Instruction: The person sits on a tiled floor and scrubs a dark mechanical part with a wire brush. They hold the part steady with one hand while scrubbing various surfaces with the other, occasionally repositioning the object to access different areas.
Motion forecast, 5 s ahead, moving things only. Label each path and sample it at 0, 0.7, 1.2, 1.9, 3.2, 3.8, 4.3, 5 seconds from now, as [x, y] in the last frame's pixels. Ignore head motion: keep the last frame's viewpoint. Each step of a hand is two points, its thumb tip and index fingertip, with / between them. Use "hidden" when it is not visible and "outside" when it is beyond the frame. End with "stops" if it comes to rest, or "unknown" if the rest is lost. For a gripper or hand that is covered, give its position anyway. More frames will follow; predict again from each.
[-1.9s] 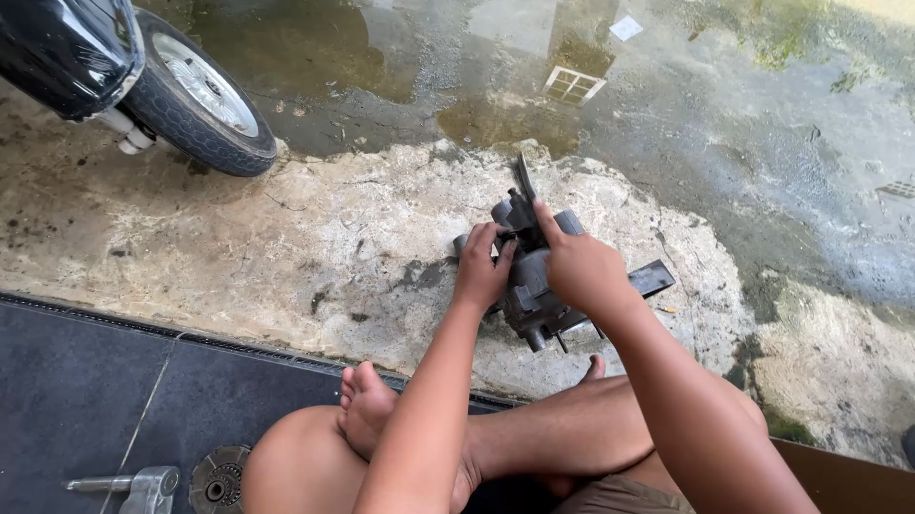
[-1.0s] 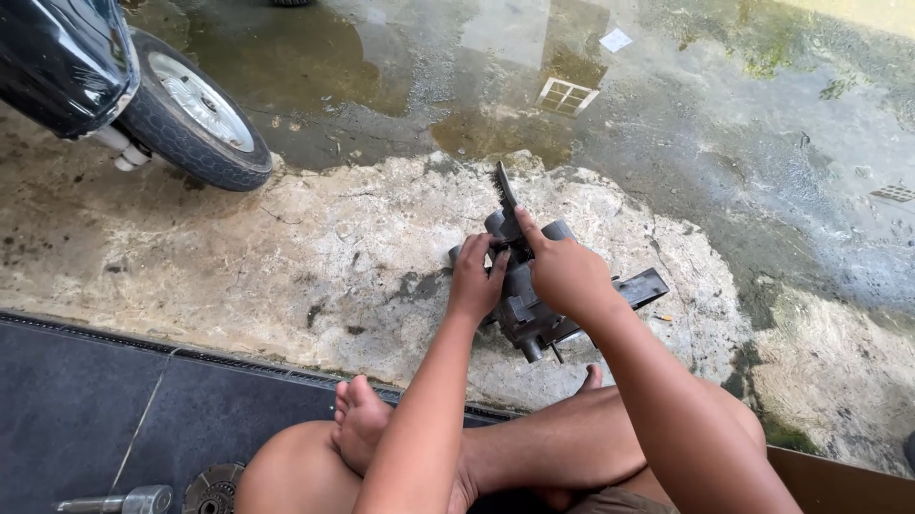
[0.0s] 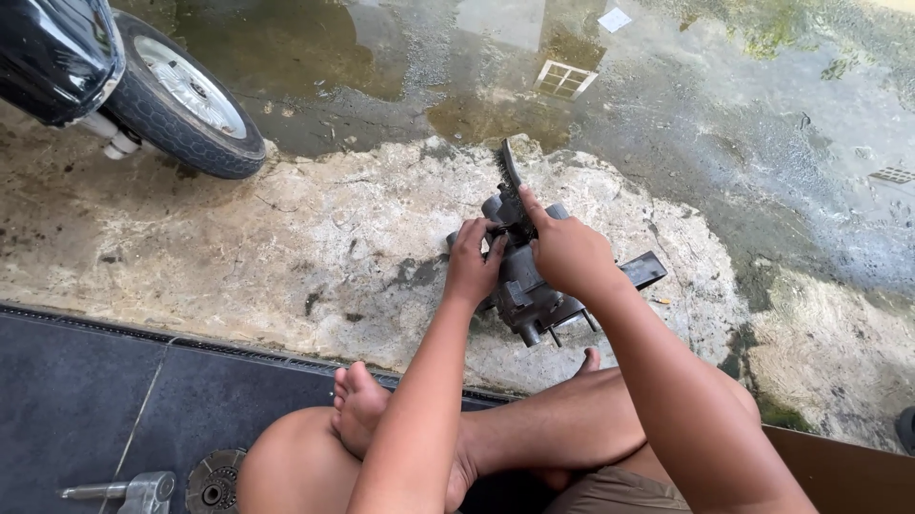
black wire brush: [515, 176] [510, 193] [513, 195] [518, 176] [524, 205] [523, 189] [521, 187] [525, 193]
right hand: [535, 244]/[527, 195] [530, 265]/[524, 211] [536, 267]/[526, 215] [535, 248]/[528, 198] [557, 278]/[540, 223] [544, 255]/[533, 204] [542, 256]/[532, 206] [555, 259]/[538, 209]

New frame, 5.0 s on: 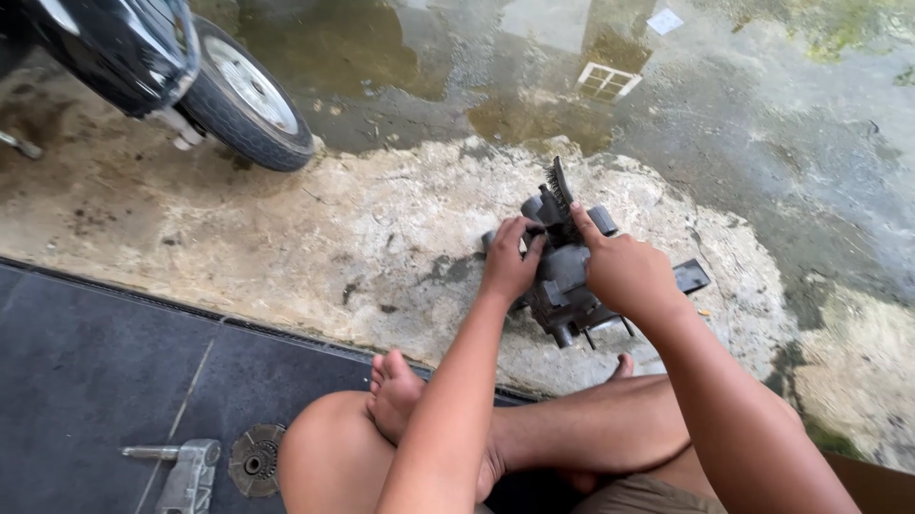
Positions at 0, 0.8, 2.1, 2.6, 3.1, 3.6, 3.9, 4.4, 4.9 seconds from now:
right hand: [594, 260]/[579, 209] [571, 249]/[564, 197] [585, 268]/[575, 215] [605, 279]/[580, 226] [595, 271]/[577, 218] [586, 261]/[574, 207] [584, 252]/[572, 200] [592, 266]/[577, 215] [590, 271]/[578, 218]

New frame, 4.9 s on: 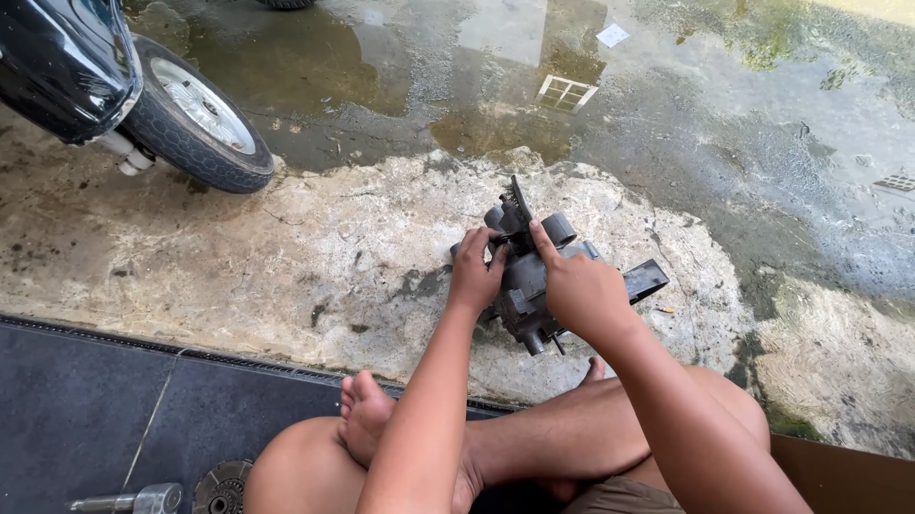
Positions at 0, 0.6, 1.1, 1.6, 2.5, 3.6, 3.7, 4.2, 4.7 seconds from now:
right hand: [553, 278]/[538, 227] [551, 275]/[537, 225] [546, 271]/[535, 219] [562, 287]/[541, 235] [548, 259]/[534, 212] [542, 256]/[536, 209] [548, 274]/[538, 225] stops

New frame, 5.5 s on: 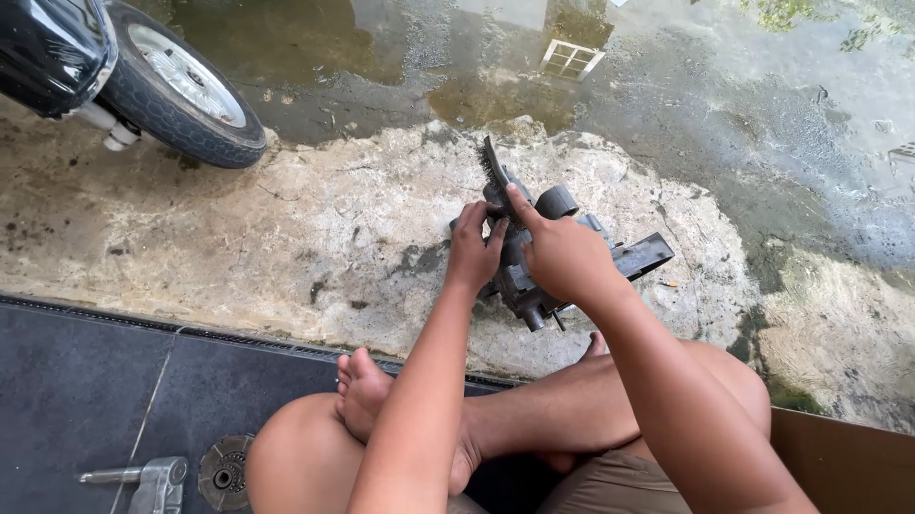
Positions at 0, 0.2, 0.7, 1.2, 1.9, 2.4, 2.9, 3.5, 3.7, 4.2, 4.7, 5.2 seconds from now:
black wire brush: [499, 174] [510, 191] [516, 160] [508, 160] [504, 172] [507, 161] [516, 162] [509, 173] [523, 186] stops
right hand: [524, 245]/[514, 191] [538, 269]/[525, 210] [543, 228]/[526, 179] [546, 226]/[521, 177] [550, 242]/[520, 189] [547, 228]/[522, 180] [552, 233]/[527, 184] [557, 241]/[527, 191] [572, 259]/[541, 204] [570, 261]/[543, 210] [567, 255]/[542, 204] [559, 250]/[537, 200]

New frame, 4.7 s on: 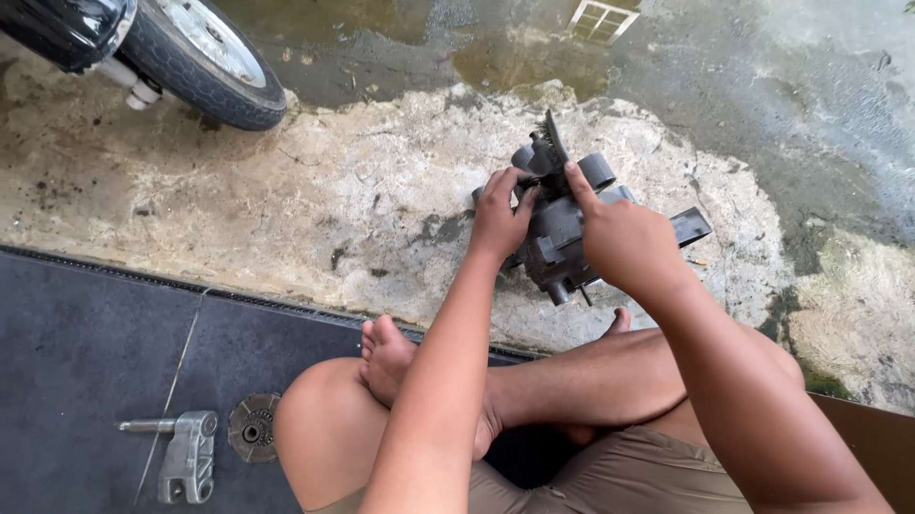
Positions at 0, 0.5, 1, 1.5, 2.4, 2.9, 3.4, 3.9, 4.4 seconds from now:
black wire brush: [560, 150] [560, 149] [561, 158] [562, 153] [537, 156] [563, 127] [551, 105] [558, 131] [561, 123]
right hand: [599, 226]/[575, 172] [591, 221]/[570, 167] [613, 235]/[575, 177] [592, 233]/[576, 176] [582, 245]/[546, 175] [597, 206]/[575, 150] [574, 179]/[561, 131] [582, 204]/[572, 151] [579, 202]/[575, 145]

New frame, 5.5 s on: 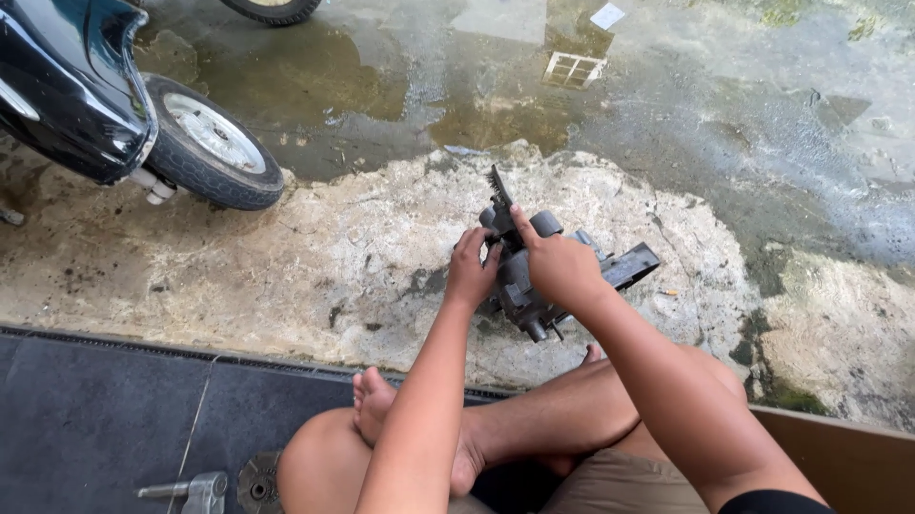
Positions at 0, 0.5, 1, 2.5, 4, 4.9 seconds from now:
black wire brush: [505, 197] [510, 205] [509, 198] [515, 216] [510, 211] [511, 210]
right hand: [539, 258]/[521, 216] [537, 269]/[525, 221] [534, 259]/[523, 213] [548, 279]/[532, 231] [544, 273]/[526, 224] [542, 272]/[526, 222]

